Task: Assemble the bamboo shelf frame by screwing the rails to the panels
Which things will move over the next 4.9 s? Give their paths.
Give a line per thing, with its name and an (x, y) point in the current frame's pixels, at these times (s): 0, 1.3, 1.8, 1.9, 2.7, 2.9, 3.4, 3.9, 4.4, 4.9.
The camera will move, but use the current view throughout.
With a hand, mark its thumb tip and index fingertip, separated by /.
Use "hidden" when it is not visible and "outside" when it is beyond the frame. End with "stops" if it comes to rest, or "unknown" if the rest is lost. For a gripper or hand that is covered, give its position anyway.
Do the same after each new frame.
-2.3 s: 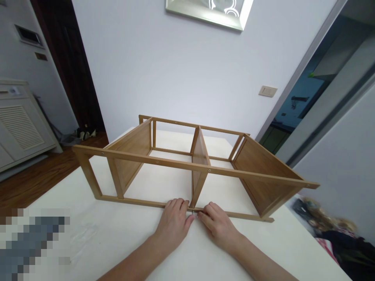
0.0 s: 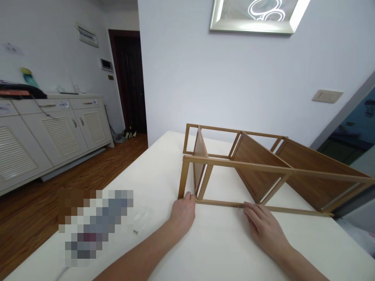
small metal hex key: (241, 207) (201, 205) stops
left hand: (190, 201)/(193, 200) (192, 203)/(195, 202) (193, 208)/(195, 203) stops
right hand: (249, 215)/(242, 212) (212, 209)/(205, 208) (210, 209)/(201, 209) (210, 209)/(201, 208) (204, 209)/(201, 209) (203, 208)/(200, 209) (202, 207)/(201, 206) (206, 206)/(200, 202) (208, 205)/(202, 202) (208, 205)/(205, 204)

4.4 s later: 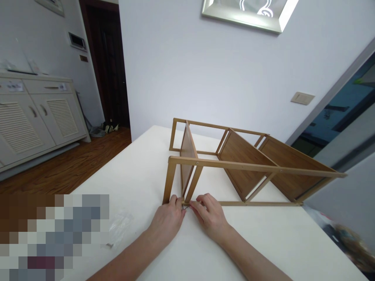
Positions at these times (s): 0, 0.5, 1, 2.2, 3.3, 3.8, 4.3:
bamboo shelf frame: (244, 163) (244, 163) (244, 163) (245, 165) hidden (250, 169) (250, 169)
small metal hex key: (186, 206) (187, 207) (188, 207) (187, 209) (217, 191) (207, 167) (202, 172)
right hand: (195, 205)/(189, 202) (196, 205)/(193, 204) (196, 205)/(193, 204) (192, 210)/(191, 211) (229, 195)/(223, 192) (219, 166)/(210, 169) (215, 174)/(203, 174)

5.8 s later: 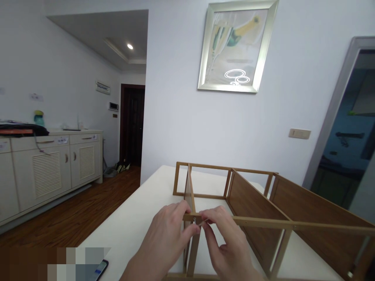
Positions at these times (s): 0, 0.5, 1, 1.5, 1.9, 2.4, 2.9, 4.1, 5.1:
bamboo shelf frame: (257, 219) (257, 219) (257, 219) (257, 219) (257, 219) (257, 219) (254, 217) (255, 219) (255, 207)
small metal hex key: (199, 224) (197, 221) (197, 219) (199, 216) (200, 219) (202, 221) (201, 220) hidden outside
left hand: (192, 223)/(191, 219) (192, 221)/(191, 218) (190, 221)/(191, 218) (190, 220)/(191, 219) (191, 221)/(191, 221) (191, 220)/(190, 224) (193, 222)/(190, 222) (188, 217)/(181, 218) (182, 200)/(169, 190)
right hand: (208, 223)/(200, 218) (203, 219)/(201, 217) (204, 216)/(203, 210) (207, 212)/(201, 207) (211, 213)/(203, 209) (215, 216)/(209, 214) (212, 217)/(207, 214) outside outside

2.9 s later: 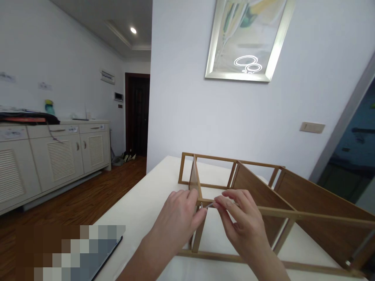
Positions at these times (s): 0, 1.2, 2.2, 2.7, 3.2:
bamboo shelf frame: (259, 206) (265, 211) (260, 197) (243, 193) (242, 195)
small metal hex key: (209, 205) hidden outside hidden hidden
left hand: (200, 207)/(197, 207) (195, 203)/(188, 204) (190, 187)/(176, 178) (174, 183)/(173, 187) (177, 202)/(174, 205)
right hand: (219, 204)/(214, 201) outside/(240, 273) outside unknown

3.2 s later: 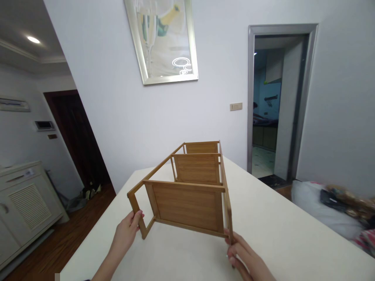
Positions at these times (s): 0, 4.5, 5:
bamboo shelf frame: (193, 176) (174, 200) (174, 202)
small metal hex key: hidden (289, 248) (287, 259)
left hand: (142, 210)/(143, 214) (166, 236)/(166, 233) unknown
right hand: (232, 255)/(229, 260) (289, 251)/(293, 256) (294, 262)/(292, 267)

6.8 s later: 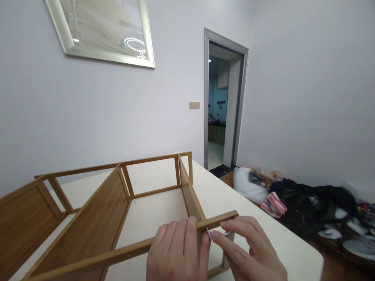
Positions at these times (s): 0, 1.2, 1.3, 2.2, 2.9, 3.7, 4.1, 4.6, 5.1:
small metal hex key: (211, 235) (208, 233) (208, 233) hidden (213, 234) (211, 234) (210, 224) (210, 219) (210, 220)
left hand: (201, 231)/(195, 219) (202, 234)/(199, 219) (202, 234)/(200, 219) (198, 232)/(201, 217) (205, 230)/(201, 218) (204, 232)/(198, 217) (203, 224)/(199, 212) (205, 218)/(200, 207) (206, 219)/(200, 207)
right hand: (228, 238)/(213, 233) (223, 237)/(214, 239) (223, 243)/(214, 240) (218, 237)/(211, 236) (236, 238)/(214, 225) (233, 247)/(217, 230) (234, 231)/(216, 220) (227, 224)/(217, 213) (224, 225)/(217, 215)

